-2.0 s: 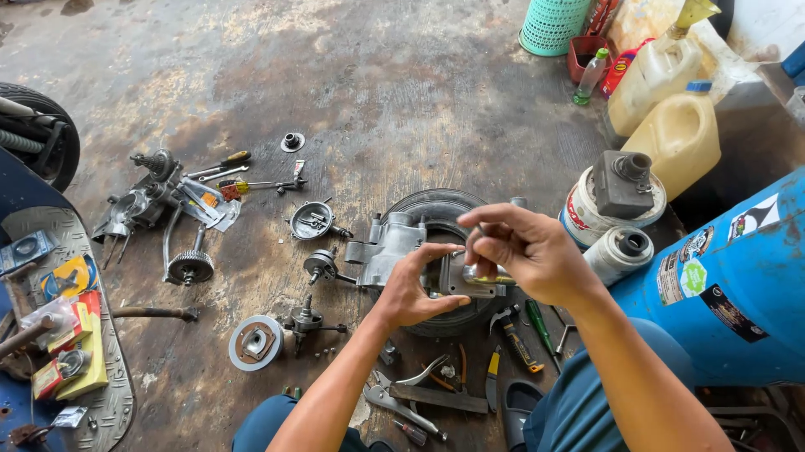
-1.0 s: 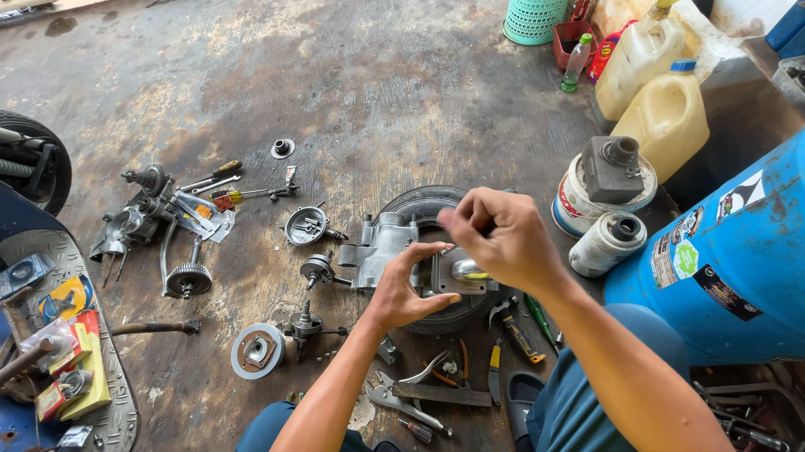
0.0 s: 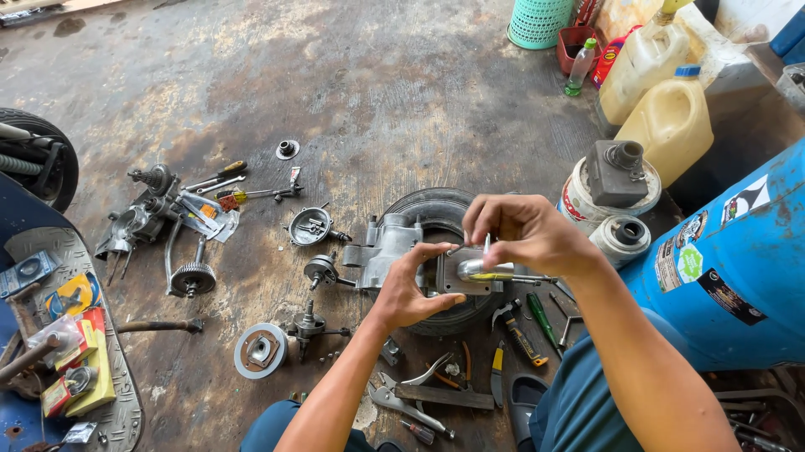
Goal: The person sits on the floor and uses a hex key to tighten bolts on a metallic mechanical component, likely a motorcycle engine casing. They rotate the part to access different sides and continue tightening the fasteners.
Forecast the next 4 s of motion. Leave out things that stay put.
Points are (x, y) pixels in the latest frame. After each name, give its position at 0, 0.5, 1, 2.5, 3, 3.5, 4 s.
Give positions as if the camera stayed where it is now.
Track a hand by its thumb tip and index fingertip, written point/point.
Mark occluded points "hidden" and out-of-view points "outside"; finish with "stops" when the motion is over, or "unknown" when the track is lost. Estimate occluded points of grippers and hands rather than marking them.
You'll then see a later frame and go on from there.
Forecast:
L-shaped hex key: (487, 242) (478, 229) (493, 234) (464, 244) (464, 232) (478, 240) (475, 234)
right hand: (483, 262)/(479, 244) (469, 234)/(483, 223) (467, 253)/(477, 242) (461, 232)/(508, 265) (454, 252)/(445, 230) (470, 265)/(494, 247) (474, 227)/(484, 226)

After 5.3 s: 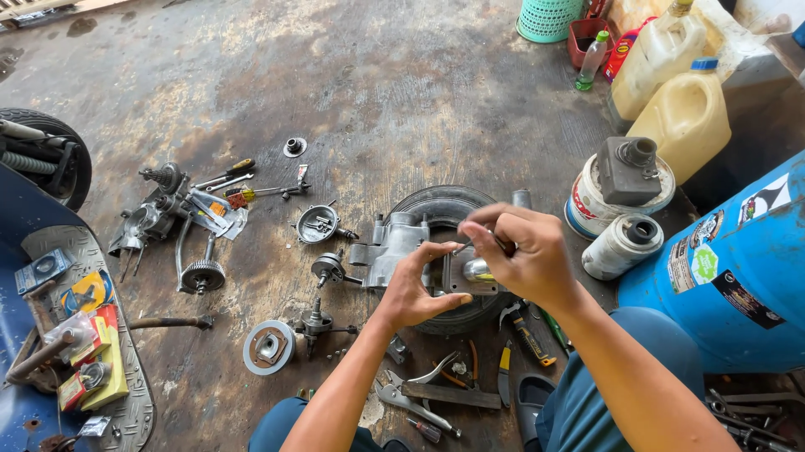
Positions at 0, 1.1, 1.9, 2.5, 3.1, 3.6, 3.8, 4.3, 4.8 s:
L-shaped hex key: (481, 236) (470, 238) (540, 197) (519, 215) hidden hidden hidden hidden hidden
silver engine casing with chrome intake pipe: (429, 257) (426, 258) (438, 246) (436, 243) (418, 217) stops
small bolt: hidden hidden hidden hidden hidden hidden hidden (347, 319) (422, 253)
left hand: (469, 299)/(458, 246) (465, 296)/(453, 242) (462, 259)/(434, 198) (446, 231)/(422, 189) (306, 324)/(306, 321) (321, 340)/(323, 347) (325, 343)/(330, 349) (339, 321)/(341, 319) (418, 247)/(421, 241)
right hand: (463, 226)/(505, 263) (493, 250)/(475, 233) (564, 175)/(548, 168) (514, 199)/(498, 199) (356, 196)/(369, 169) (373, 131)/(397, 129) (330, 240)/(331, 230) (368, 321)/(361, 308) (434, 259)/(434, 253)

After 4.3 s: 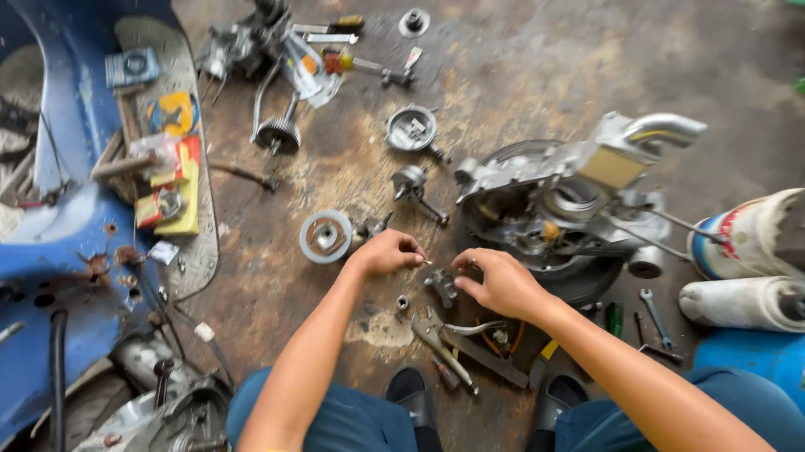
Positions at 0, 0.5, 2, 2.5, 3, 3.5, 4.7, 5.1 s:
L-shaped hex key: hidden hidden (714, 316) (694, 328) (646, 326) (645, 328) (798, 352) (784, 319)
silver engine casing with chrome intake pipe: (566, 197) (566, 197) (585, 240) (585, 244) (572, 242) (567, 243) (568, 243) (576, 247)
small bolt: (426, 261) (580, 260) (677, 298) (670, 309) hidden hidden hidden hidden
left hand: (419, 260)/(420, 257) (577, 250)/(580, 242) (623, 297)/(660, 254) (621, 297)/(660, 254) (618, 302)/(649, 260) (615, 302)/(648, 261) (614, 294)/(644, 250) (617, 297)/(654, 254)
right hand: (462, 285)/(458, 267) (595, 275)/(600, 270) (691, 310)/(684, 286) (674, 322)/(679, 317) (653, 319)/(655, 311) (649, 311)/(651, 305) outside/(756, 325) (803, 309)/(729, 305)

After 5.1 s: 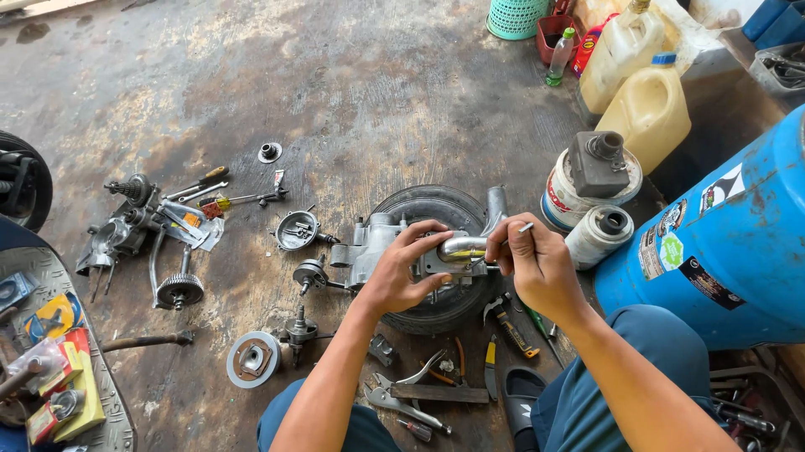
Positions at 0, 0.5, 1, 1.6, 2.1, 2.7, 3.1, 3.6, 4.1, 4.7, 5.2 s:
L-shaped hex key: (517, 234) (505, 247) (489, 242) (498, 241) (495, 249) (504, 250) (512, 238) (500, 232) (502, 252) (512, 250) (522, 248)
left hand: (451, 275)/(452, 233) (451, 275)/(452, 231) (451, 274)/(452, 231) (452, 275)/(455, 232) (455, 277)/(455, 233) (455, 276)/(455, 234) (455, 276)/(457, 231) (453, 277)/(454, 231) (452, 273)/(445, 227) (451, 278)/(436, 214) (453, 280)/(438, 216)
right hand: (516, 222)/(491, 242) (497, 241)/(474, 250) (483, 253)/(471, 261) (476, 257)/(473, 248) (477, 253)/(479, 258) (479, 249)/(479, 250) (481, 248)/(484, 253) (479, 249)/(486, 252) (480, 252)/(481, 247) (497, 244)/(490, 270) (490, 248)/(500, 250)

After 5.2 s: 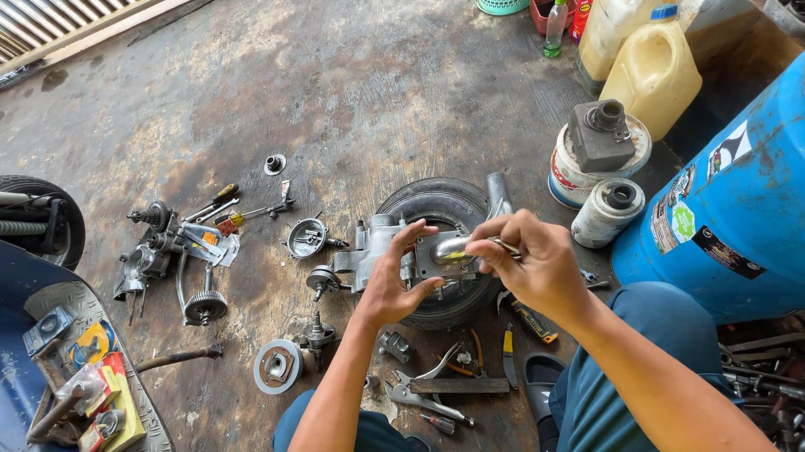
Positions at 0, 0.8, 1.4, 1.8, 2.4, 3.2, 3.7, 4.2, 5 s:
L-shaped hex key: (502, 245) (497, 252) (488, 257) (492, 252) (477, 253) (480, 251) (487, 258) stops
right hand: (469, 248)/(481, 249) (463, 264)/(473, 258) (462, 264)/(470, 260) (463, 263)/(465, 265) (462, 263)/(459, 261) (458, 262)/(468, 260) (459, 261)/(462, 257) (457, 262)/(451, 250) (474, 275)/(481, 257)

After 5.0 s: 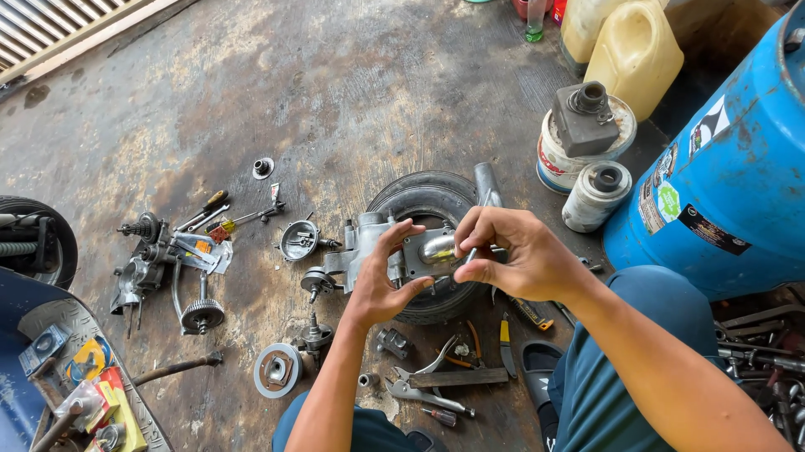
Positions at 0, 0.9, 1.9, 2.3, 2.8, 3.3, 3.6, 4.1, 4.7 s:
L-shaped hex key: (472, 256) (466, 223) (456, 223) (452, 222) (489, 254) (441, 221) (431, 222) (420, 239) hidden
left hand: (435, 279)/(410, 217) (440, 283)/(417, 222) (437, 289)/(418, 229) (438, 290)/(417, 230) (438, 289)/(416, 227) (442, 289)/(419, 227) (442, 285)/(423, 230) (442, 289)/(423, 230) (441, 290)/(416, 228)
right hand: (461, 272)/(468, 253) (479, 247)/(450, 238) (481, 290)/(470, 252) (476, 296)/(477, 255) (476, 269)/(460, 263) (437, 225)/(417, 203) (428, 225)/(410, 209) (419, 256)/(414, 219) (407, 249)/(443, 223)

